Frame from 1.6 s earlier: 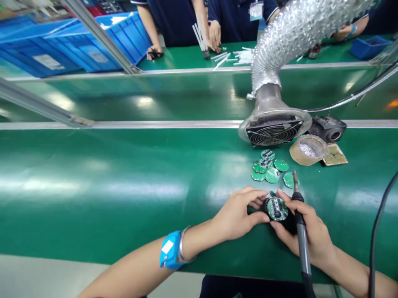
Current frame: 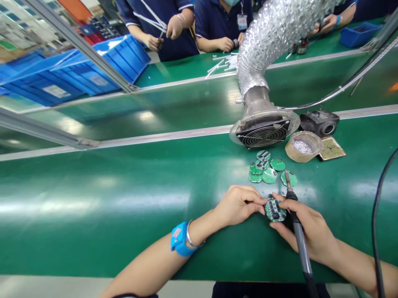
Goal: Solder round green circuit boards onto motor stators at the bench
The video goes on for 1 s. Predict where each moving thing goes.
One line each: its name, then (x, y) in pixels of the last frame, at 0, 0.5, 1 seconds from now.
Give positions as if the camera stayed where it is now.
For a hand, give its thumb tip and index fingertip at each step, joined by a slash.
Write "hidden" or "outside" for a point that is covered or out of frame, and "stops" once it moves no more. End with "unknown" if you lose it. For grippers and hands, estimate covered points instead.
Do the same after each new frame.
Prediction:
soldering iron: (298, 228) (306, 224) (321, 228)
left hand: (268, 208)/(269, 208) (276, 226)/(279, 194) (262, 202)/(277, 200)
right hand: (277, 222)/(278, 206) (281, 222)/(287, 201) (291, 219)/(300, 204)

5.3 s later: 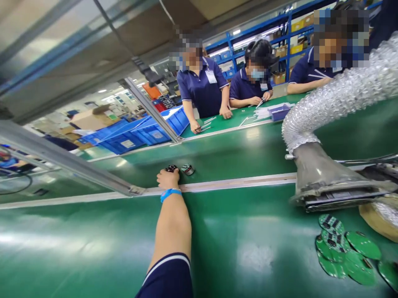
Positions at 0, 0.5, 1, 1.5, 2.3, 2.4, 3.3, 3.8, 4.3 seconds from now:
motor stator: (171, 169) (226, 217) outside outside outside outside outside outside outside
round green circuit board: (389, 273) (389, 273) (389, 273) (389, 273) (389, 273) (389, 273) outside outside outside
left hand: (177, 169)/(171, 169) (225, 218)/(217, 205) outside outside outside outside outside outside outside

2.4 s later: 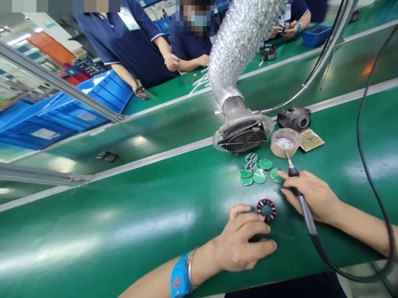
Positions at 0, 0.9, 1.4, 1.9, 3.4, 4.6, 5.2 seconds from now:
soldering iron: (302, 201) (280, 223) (295, 222) (293, 223) (319, 267) (296, 232) (300, 235)
motor stator: (266, 210) (259, 213) (260, 210) (261, 209) (266, 210) (262, 210) (265, 208)
round green circuit board: (277, 175) (268, 211) (273, 209) (273, 210) (272, 209) (269, 210) (271, 207)
left hand: (263, 239)/(276, 245) (249, 225)/(246, 189) (253, 226)/(261, 206) (257, 216)/(259, 217) (259, 216)/(260, 220) (249, 218)/(253, 219) (270, 222)/(264, 226)
right hand: (285, 192)/(283, 190) (260, 238)/(261, 206) (279, 217)/(268, 206) (278, 217)/(266, 208) (310, 254)/(289, 243) (279, 217)/(267, 214) (279, 220)/(269, 220)

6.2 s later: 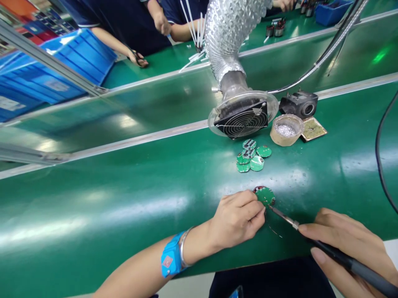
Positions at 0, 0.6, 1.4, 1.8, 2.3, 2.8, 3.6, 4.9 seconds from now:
soldering iron: (333, 252) (331, 258) (294, 211) (296, 209) (278, 220) (308, 215) (321, 234) (294, 216)
motor stator: (263, 196) (263, 196) (264, 194) (261, 196) (258, 200) (260, 199) (259, 198) (253, 198)
round green circuit board: (265, 196) (265, 196) (266, 195) (262, 197) (259, 203) (263, 200) (262, 200) (258, 197)
left hand: (262, 207)/(263, 211) (262, 207)/(262, 214) (266, 209)/(267, 213) (265, 202)/(261, 205) (256, 200)/(252, 203) (252, 201)/(252, 204) (252, 201)/(252, 204) (255, 210)/(252, 196)
right hand: (320, 244)/(302, 235) (320, 245)/(301, 240) (279, 204)/(265, 198) (273, 195)/(262, 193) (270, 203)/(250, 197) (291, 207)/(273, 190) (307, 229)/(286, 221) (273, 206)/(262, 210)

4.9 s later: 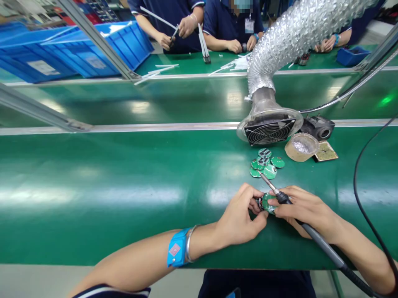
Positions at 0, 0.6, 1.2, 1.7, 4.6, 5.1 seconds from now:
motor stator: (265, 203) (266, 206) (273, 205) (281, 205) hidden hidden
round green circuit board: (270, 203) (271, 204) (276, 204) (283, 203) hidden hidden
motor stator: hidden hidden hidden hidden (57, 97) (67, 103)
left hand: (264, 215)/(264, 201) (264, 213)/(265, 204) (267, 217)/(266, 205) (280, 231)/(285, 212) (103, 112)/(95, 109) (83, 102)/(75, 101)
right hand: (284, 213)/(275, 215) (282, 209)/(271, 202) (282, 216)/(280, 205) (281, 218)/(282, 205) unknown

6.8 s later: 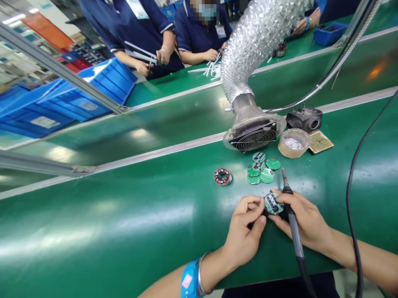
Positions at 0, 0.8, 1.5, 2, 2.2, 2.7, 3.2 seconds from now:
soldering iron: (293, 221) (292, 218) (284, 209) (279, 218) (284, 220) (297, 221) (299, 220)
motor stator: (274, 204) hidden (186, 123) (170, 131) stops
round green circuit board: (274, 203) (206, 138) (186, 120) (168, 128) stops
motor stator: (223, 176) (223, 176) (223, 176) (247, 197) (266, 207) (274, 211) (278, 210)
left hand: (264, 219)/(272, 207) (228, 196)/(257, 201) (196, 127)/(183, 117) (246, 204)/(242, 189) (260, 216)/(256, 211) (269, 217)/(265, 204) (242, 183)/(239, 186)
right hand: (276, 212)/(275, 201) (272, 207)/(272, 201) (274, 208)/(269, 204) (263, 214)/(263, 201) (267, 215)/(266, 200) (277, 221)/(276, 205) (283, 221)/(279, 208)

